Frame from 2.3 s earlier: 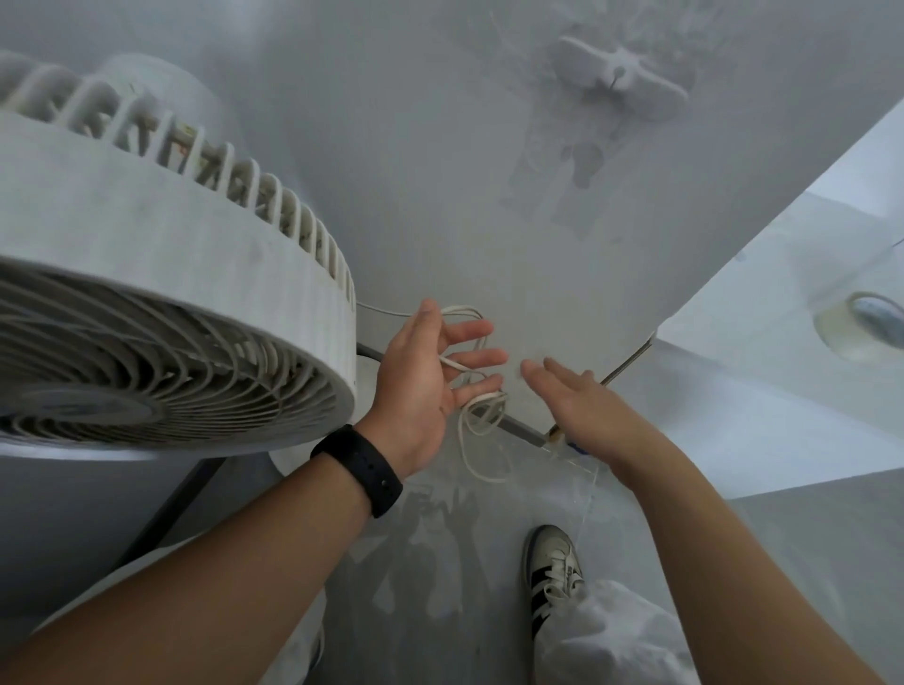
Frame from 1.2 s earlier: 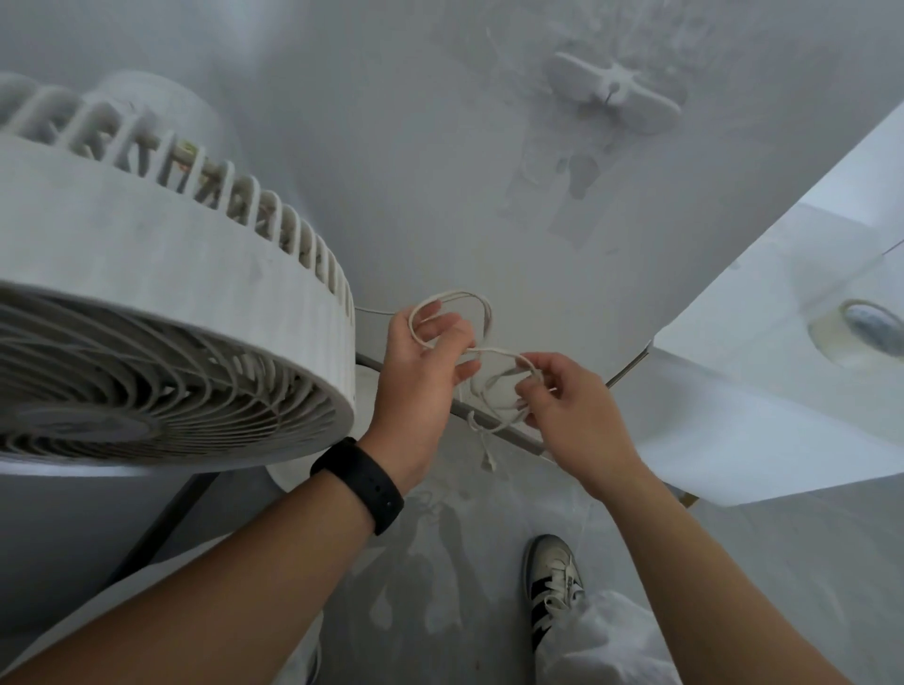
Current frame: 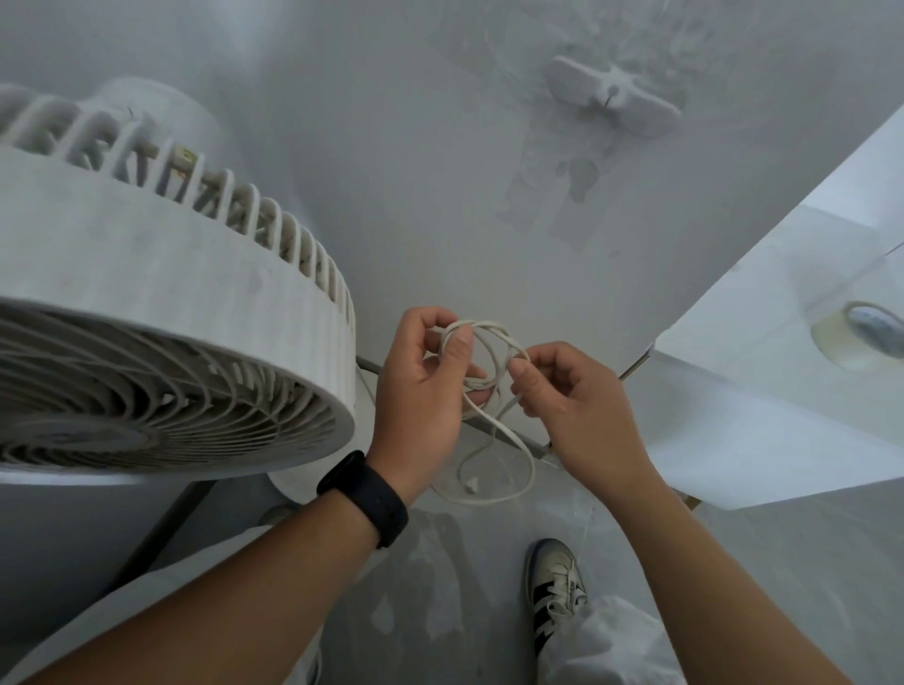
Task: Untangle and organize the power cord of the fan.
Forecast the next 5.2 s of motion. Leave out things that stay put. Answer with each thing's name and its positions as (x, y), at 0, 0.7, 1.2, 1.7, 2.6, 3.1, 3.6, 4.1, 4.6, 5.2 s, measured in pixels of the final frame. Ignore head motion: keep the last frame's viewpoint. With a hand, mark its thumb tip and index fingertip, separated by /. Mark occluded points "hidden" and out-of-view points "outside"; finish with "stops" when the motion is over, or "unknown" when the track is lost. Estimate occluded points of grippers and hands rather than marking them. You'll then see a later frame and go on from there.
white fan power cord: (489, 370) (507, 356) (494, 381) (500, 383) (512, 359) (509, 364) (515, 369) (512, 364) (509, 374) (507, 366)
left hand: (463, 330)/(464, 327) (505, 359)/(514, 350) (462, 340)/(479, 347) (496, 349)/(498, 377) (498, 356)/(495, 379) (459, 354)/(469, 322) (503, 371)/(507, 376) (483, 368)/(490, 350) (452, 341)/(460, 362) (431, 349)/(460, 355)
right hand: (517, 359)/(513, 369) (535, 351)/(526, 330) (524, 350)/(522, 371) (510, 381)/(514, 381) (525, 369)/(526, 370) (541, 372)/(536, 375) (538, 370)/(534, 369) (542, 360)/(541, 363) (543, 355)/(542, 363) (527, 385)/(534, 393)

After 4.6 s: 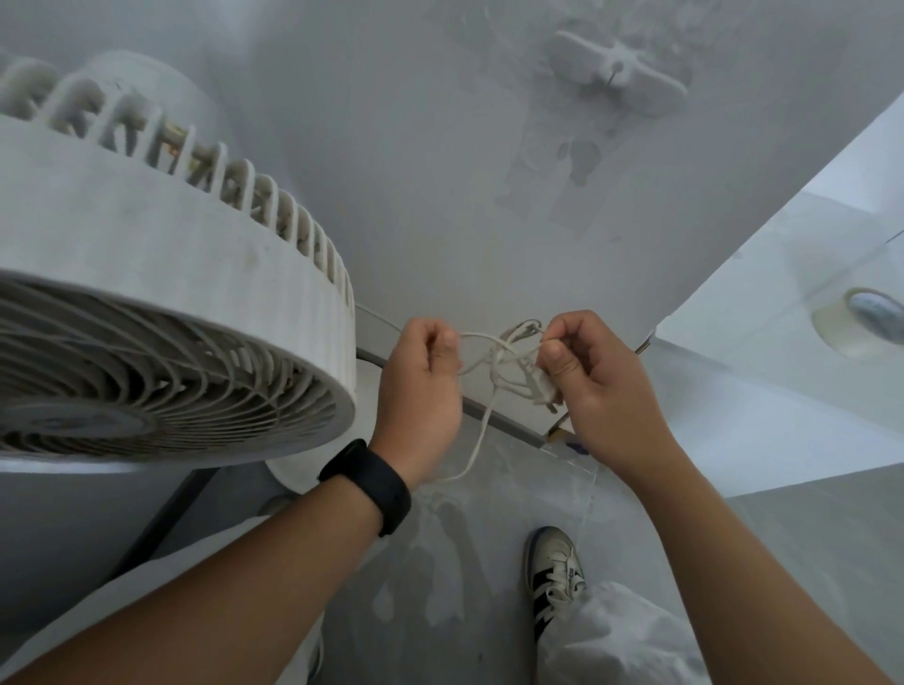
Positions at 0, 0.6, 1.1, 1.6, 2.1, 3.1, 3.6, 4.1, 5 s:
white fan power cord: (508, 360) (507, 353) (494, 369) (517, 324) (525, 402) (540, 384) (510, 355) (501, 372) (502, 369)
left hand: (451, 328)/(459, 349) (429, 336)/(459, 342) (435, 320)/(460, 329) (498, 340)/(498, 362) (525, 402)/(522, 429) (532, 428)/(522, 414) (501, 369)/(501, 361) (478, 370)/(494, 344) (436, 353)/(470, 337)
right hand: (544, 341)/(543, 349) (527, 371)/(534, 379) (523, 389)/(512, 347) (564, 329)/(545, 331) (520, 376)/(503, 385) (570, 322)/(604, 375) (592, 326)/(588, 378) (534, 353)/(534, 378) (547, 337)/(542, 348)

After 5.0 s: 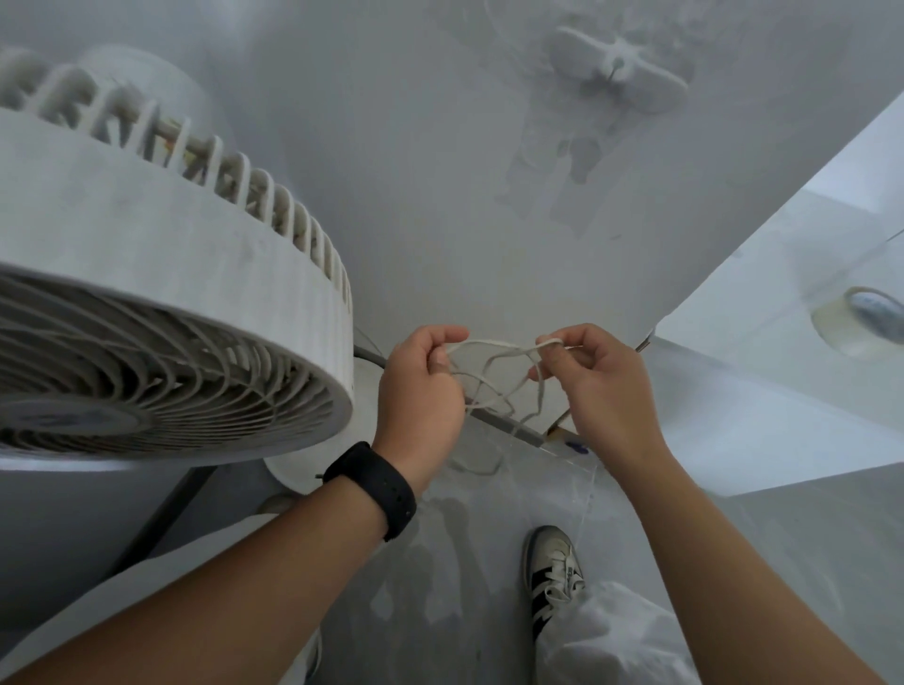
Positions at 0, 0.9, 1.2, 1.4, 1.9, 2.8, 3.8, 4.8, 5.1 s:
white fan power cord: (501, 367) (517, 374) (512, 380) (515, 424) (533, 350) (520, 337) (560, 328) (544, 376) (532, 375)
left hand: (435, 351)/(470, 335) (471, 339)/(500, 355) (485, 335)/(504, 370) (534, 366)/(514, 403) (499, 376)/(503, 368) (500, 374)/(490, 397) (537, 371)/(518, 345) (524, 384)/(520, 417) (514, 382)/(512, 415)
right hand: (548, 335)/(542, 346) (524, 413)/(522, 367) (534, 361)/(521, 357) (514, 386)/(497, 386) (535, 345)/(515, 340) (594, 317)/(576, 333) (552, 335)/(537, 367) (580, 347)/(554, 362) (554, 342)/(536, 363)

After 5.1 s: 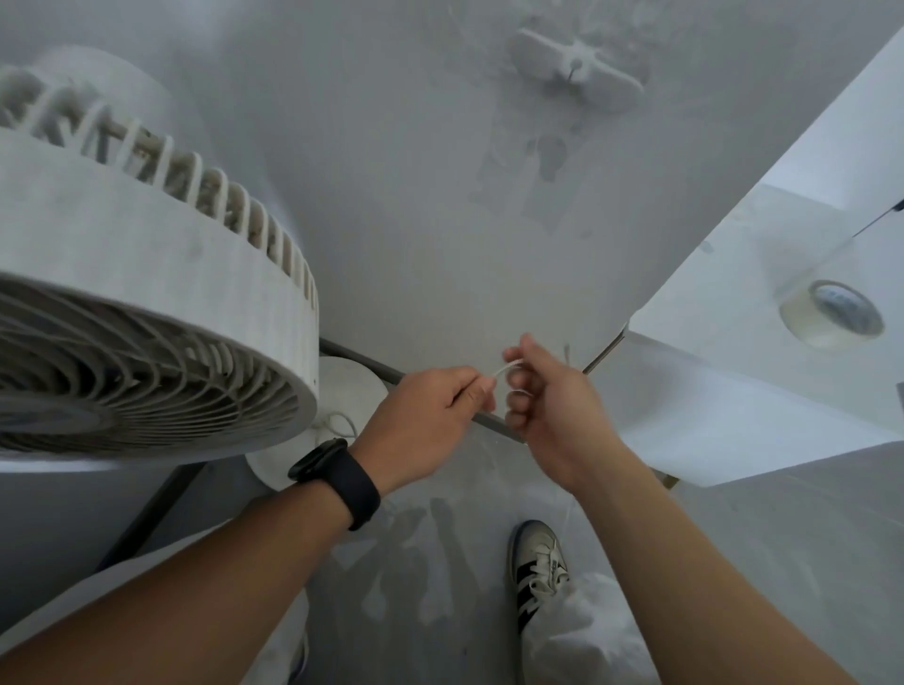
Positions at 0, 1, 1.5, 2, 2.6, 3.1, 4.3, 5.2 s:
white fan power cord: (504, 370) (492, 387) (510, 375) (489, 376) (506, 366) (483, 347) (497, 366) (495, 382)
left hand: (487, 377)/(485, 410) (492, 389)/(480, 429) (483, 394)/(474, 428) (491, 401)/(483, 427) (500, 399)/(483, 405) (461, 363)/(466, 336) (480, 365)/(484, 379) (456, 333)/(477, 366)
right hand: (526, 337)/(508, 358) (496, 356)/(477, 381) (559, 327)/(546, 343) (520, 345)/(514, 361) (598, 330)/(588, 332) (541, 329)/(540, 337) (511, 328)/(514, 385) (498, 336)/(502, 397)

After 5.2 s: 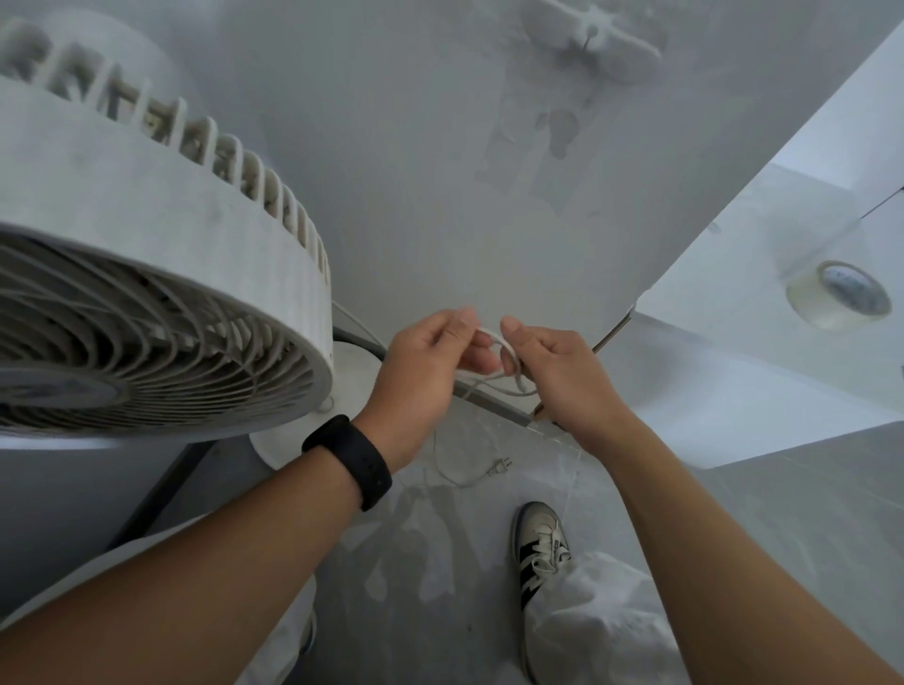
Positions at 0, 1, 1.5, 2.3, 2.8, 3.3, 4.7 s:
white fan power cord: (504, 360) (501, 362) (486, 355) (491, 366) (500, 351) (494, 349) (501, 379)
left hand: (465, 311)/(487, 345) (506, 363)/(501, 389) (488, 361)/(502, 359) (508, 368)/(487, 394) (447, 335)/(470, 314) (456, 299)/(475, 336) (446, 293)/(468, 319)
right hand: (508, 315)/(511, 376) (506, 327)/(519, 379) (502, 322)/(509, 372) (505, 321)/(517, 378) (538, 309)/(531, 365) (530, 313)/(509, 366) (534, 373)/(525, 409)

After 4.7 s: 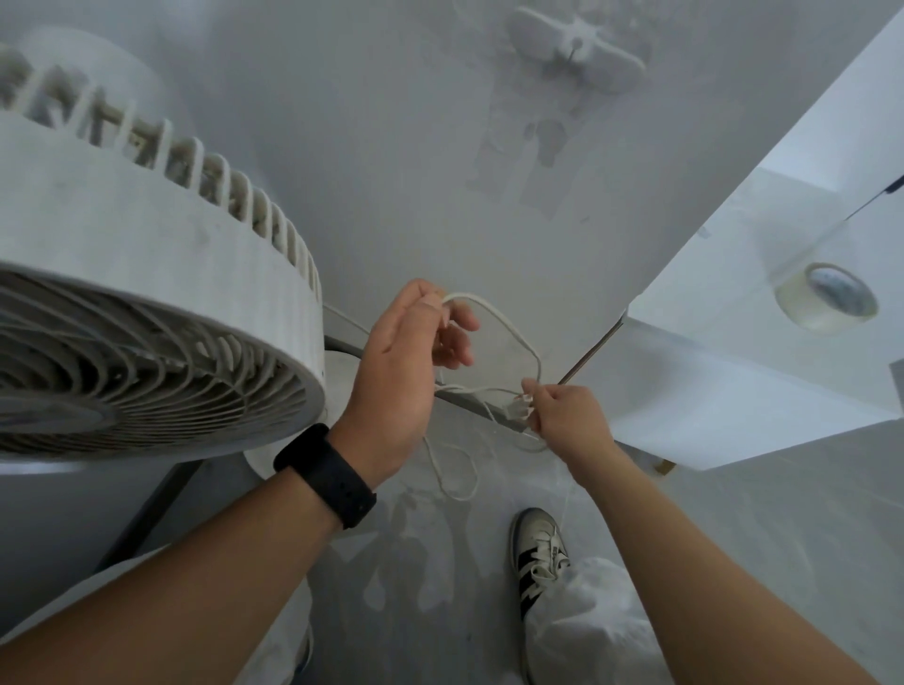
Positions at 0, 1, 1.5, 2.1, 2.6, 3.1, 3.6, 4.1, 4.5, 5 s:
white fan power cord: (494, 388) (522, 359) (525, 365) (503, 373) (492, 359) (500, 372) (520, 364) (500, 337) (506, 375) (535, 342)
left hand: (437, 305)/(460, 331) (477, 354)/(457, 404) (496, 378)/(490, 416) (497, 377)/(484, 416) (488, 354)/(487, 387) (484, 375)/(479, 405) (486, 390)/(462, 426) (493, 394)/(467, 425) (501, 360)/(483, 376) (506, 283)/(504, 292)
right hand: (529, 380)/(520, 417) (593, 341)/(590, 339) (568, 328)/(552, 339) (500, 325)/(484, 353) (500, 323)/(493, 352) (499, 333)/(477, 355) (625, 293)/(610, 298) (549, 295)/(540, 302) (533, 319)/(520, 323) (548, 276)/(550, 322)

